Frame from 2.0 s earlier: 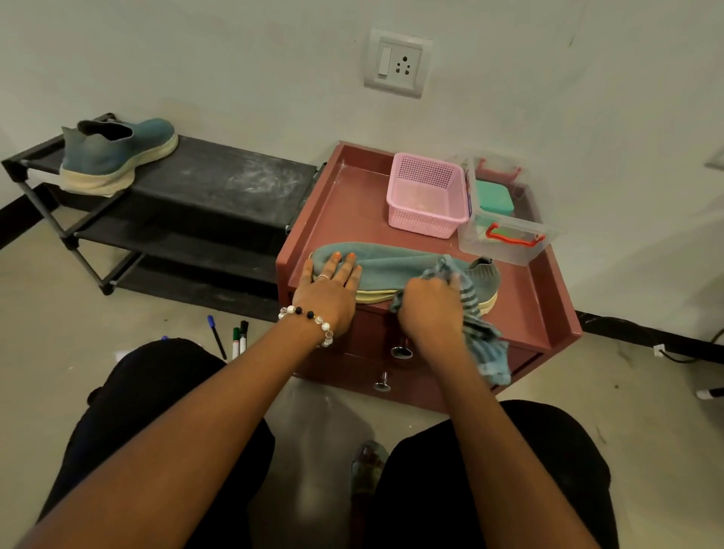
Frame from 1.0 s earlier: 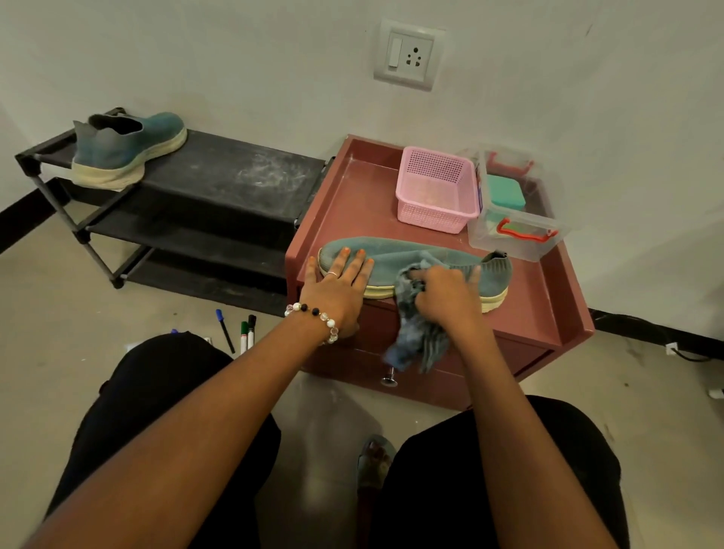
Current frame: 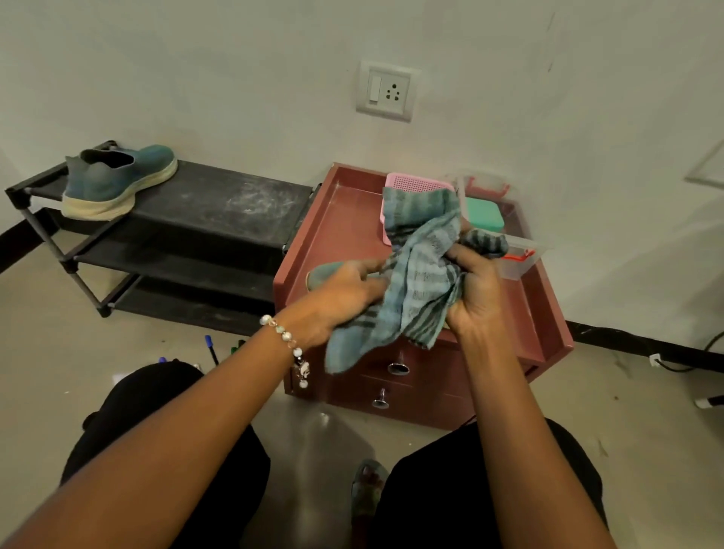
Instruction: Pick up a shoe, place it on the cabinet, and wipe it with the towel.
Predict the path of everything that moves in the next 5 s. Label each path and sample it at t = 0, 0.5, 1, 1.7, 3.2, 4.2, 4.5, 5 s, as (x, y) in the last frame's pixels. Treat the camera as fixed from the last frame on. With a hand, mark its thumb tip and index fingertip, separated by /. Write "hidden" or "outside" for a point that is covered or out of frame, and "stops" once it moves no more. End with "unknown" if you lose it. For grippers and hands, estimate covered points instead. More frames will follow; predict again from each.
blue slip-on shoe with cream sole: (324, 275) (324, 275) (324, 275) (324, 275) (377, 288) (383, 283) (403, 292) (390, 278)
blue striped towel: (411, 272) (412, 279) (395, 291) (418, 289) (435, 287) (444, 302) (535, 278) (472, 313)
left hand: (404, 281)/(407, 273) (345, 253)/(354, 251) (370, 255)/(350, 231) (407, 271)/(403, 245) (338, 302)/(348, 265) (340, 302)/(349, 266) (349, 305)/(354, 258) (397, 316)/(409, 279)
right hand: (433, 240)/(426, 221) (429, 245)/(436, 237) (410, 253)/(411, 244) (410, 256)/(408, 255) (420, 317)/(402, 277) (415, 313)/(398, 302) (565, 293)/(570, 257) (429, 324)/(445, 296)

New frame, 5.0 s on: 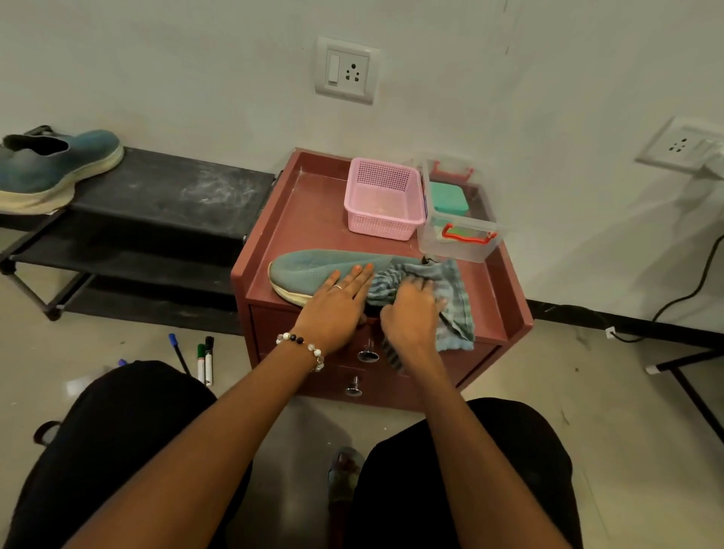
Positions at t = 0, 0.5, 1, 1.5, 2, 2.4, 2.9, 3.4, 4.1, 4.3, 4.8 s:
blue slip-on shoe with cream sole: (353, 265) (366, 267) (353, 264) (357, 266) (365, 266) (370, 266) (362, 264) (376, 275) (373, 270) (355, 262) (371, 271)
blue striped towel: (436, 297) (416, 299) (427, 291) (389, 300) (430, 300) (453, 290) (447, 296) (518, 257) (430, 296) (428, 272) (457, 254)
left hand: (362, 304)/(373, 265) (349, 298)/(374, 265) (353, 296)/(374, 264) (348, 298)/(373, 263) (347, 305)/(374, 264) (351, 304)/(373, 264) (347, 307)/(375, 264) (355, 307)/(373, 263) (346, 307)/(376, 265) (351, 307)/(371, 263) (353, 309)/(374, 264)
right hand: (394, 309)/(410, 282) (428, 299)/(416, 288) (393, 303)/(390, 300) (406, 298)/(393, 294) (440, 282)/(423, 273) (425, 292)/(444, 259) (408, 301)/(419, 286) (539, 274)/(546, 244) (437, 278)/(434, 257) (399, 294)/(390, 259) (476, 256)/(473, 231)

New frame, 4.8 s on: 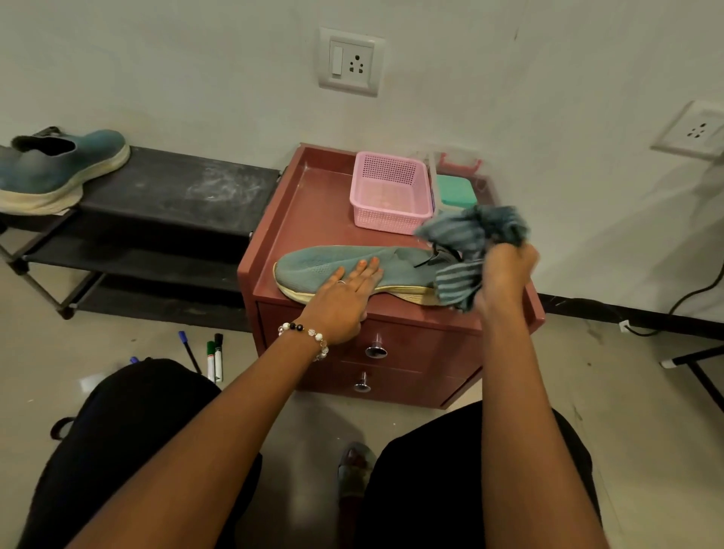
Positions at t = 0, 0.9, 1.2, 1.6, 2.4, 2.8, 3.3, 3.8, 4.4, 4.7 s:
blue slip-on shoe with cream sole: (378, 266) (378, 265) (378, 265) (379, 262) (381, 270) (369, 275) (363, 274) (359, 272) (356, 275) (345, 260)
blue striped towel: (466, 247) (469, 274) (467, 277) (425, 304) (454, 282) (492, 263) (462, 295) stops
left hand: (360, 305)/(381, 259) (363, 306)/(380, 258) (364, 306)/(381, 258) (364, 307)/(381, 258) (363, 301)/(382, 261) (319, 283)/(367, 255) (335, 276)/(351, 268) (350, 278)/(339, 277) (362, 281)/(344, 282) (326, 248)/(325, 243)
right hand: (486, 249)/(483, 224) (497, 261)/(475, 248) (483, 251)/(478, 234) (437, 283)/(429, 273) (463, 262)/(445, 255) (512, 254)/(514, 237) (443, 227)/(438, 225) (405, 261)/(412, 259) (378, 304)/(387, 286) (396, 265)/(390, 279)

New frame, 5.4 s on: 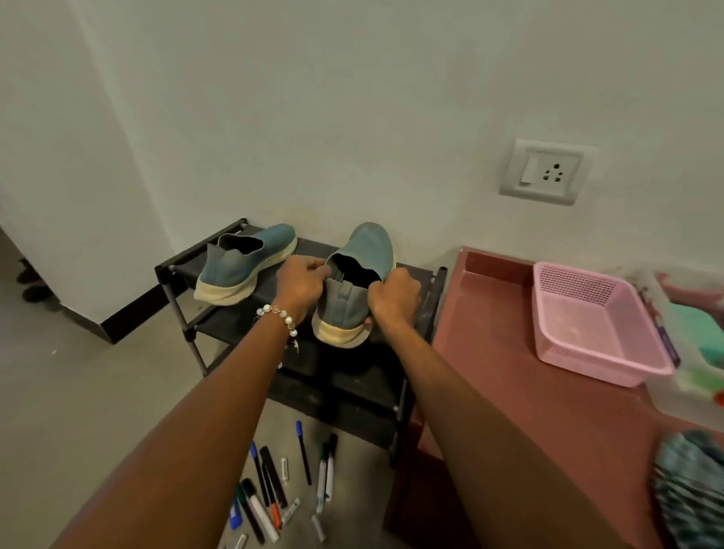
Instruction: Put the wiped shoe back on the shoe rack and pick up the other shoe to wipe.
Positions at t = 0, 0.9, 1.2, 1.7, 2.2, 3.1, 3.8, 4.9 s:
blue slip-on shoe with cream sole: (243, 261) (243, 261) (241, 253) (277, 210) (538, 388) (608, 441) (640, 459) hidden
blue striped towel: (692, 487) (692, 487) (692, 487) (692, 487) (692, 487) (655, 482) (670, 439) (581, 441)
left hand: (328, 267)/(330, 265) (233, 291)/(192, 241) (237, 300)/(203, 264) (276, 268)/(229, 241) (480, 458)/(466, 391) (542, 471)/(519, 358) (669, 463)/(624, 406) (633, 473)/(596, 409)
right hand: (383, 283)/(386, 285) (237, 272)/(243, 240) (235, 277)/(237, 258) (280, 257)/(252, 211) (651, 465)/(660, 361) outside/(703, 474) outside (711, 538)/(644, 455)

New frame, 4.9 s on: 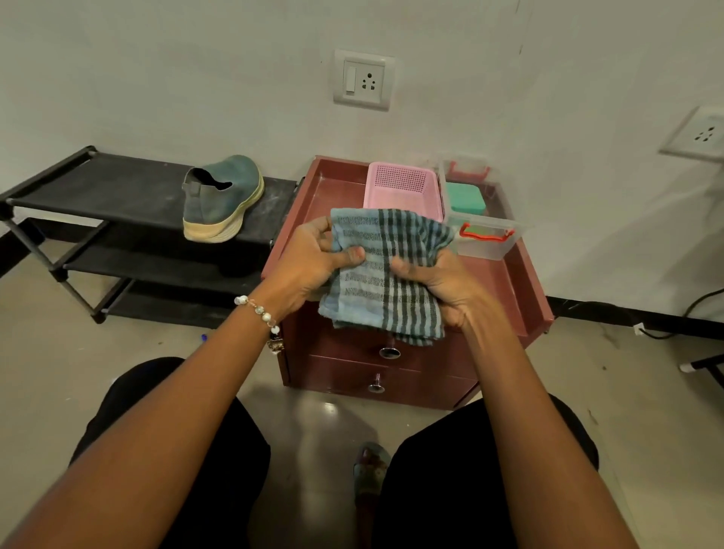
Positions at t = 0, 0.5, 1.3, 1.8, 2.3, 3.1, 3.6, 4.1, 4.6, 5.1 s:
blue striped towel: (382, 272) (440, 256) (361, 270) (367, 267) (365, 266) (358, 266) (346, 269) (317, 281) stops
left hand: (366, 255)/(359, 232) (325, 268)/(318, 235) (307, 279)/(323, 237) (317, 261)/(320, 251) (304, 276)/(307, 220) (321, 303)/(322, 228) (317, 308)/(315, 225) (315, 271)/(309, 219) (313, 269)/(311, 217) (303, 262)/(312, 219)
right hand: (388, 269)/(379, 249) (418, 255)/(431, 253) (373, 312)/(371, 263) (378, 294)/(373, 267) (380, 293)/(372, 264) (366, 286)/(363, 275) (353, 293)/(350, 273) (332, 304)/(313, 264) (327, 297)/(317, 278) (327, 294)/(314, 267)

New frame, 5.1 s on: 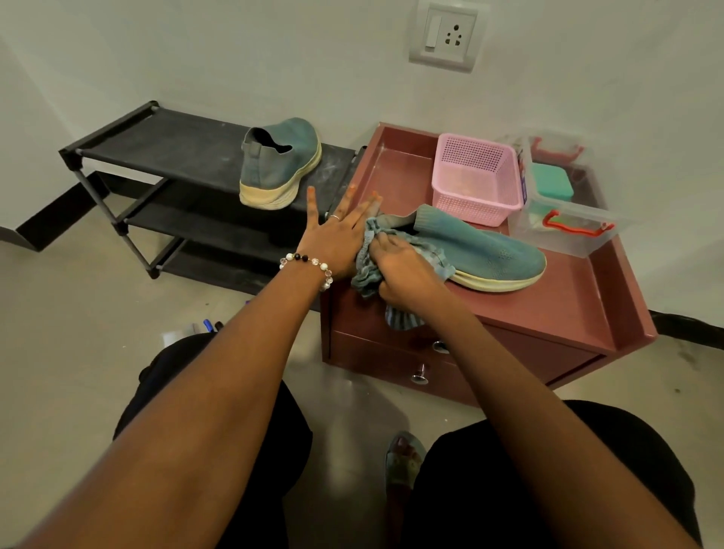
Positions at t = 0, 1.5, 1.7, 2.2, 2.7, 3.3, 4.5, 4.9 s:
blue slip-on shoe with cream sole: (452, 247) (459, 245) (458, 245) (457, 245) (420, 248) (454, 233) (455, 241) (465, 241)
blue striped towel: (379, 263) (395, 242) (390, 254) (385, 235) (435, 232) (417, 264) (437, 265) (418, 269)
left hand: (362, 238)/(378, 192) (360, 249)/(377, 196) (352, 246)/(376, 192) (373, 251)/(381, 202) (377, 279)/(374, 190) (377, 279)/(373, 191) (365, 250)/(372, 190) (374, 275)/(372, 190)
right hand: (387, 276)/(374, 245) (387, 272)/(382, 223) (397, 279)/(379, 249) (377, 262)/(380, 219) (459, 236)/(455, 221) (438, 259)/(432, 247) (396, 261)/(395, 247) (419, 260)/(417, 245)

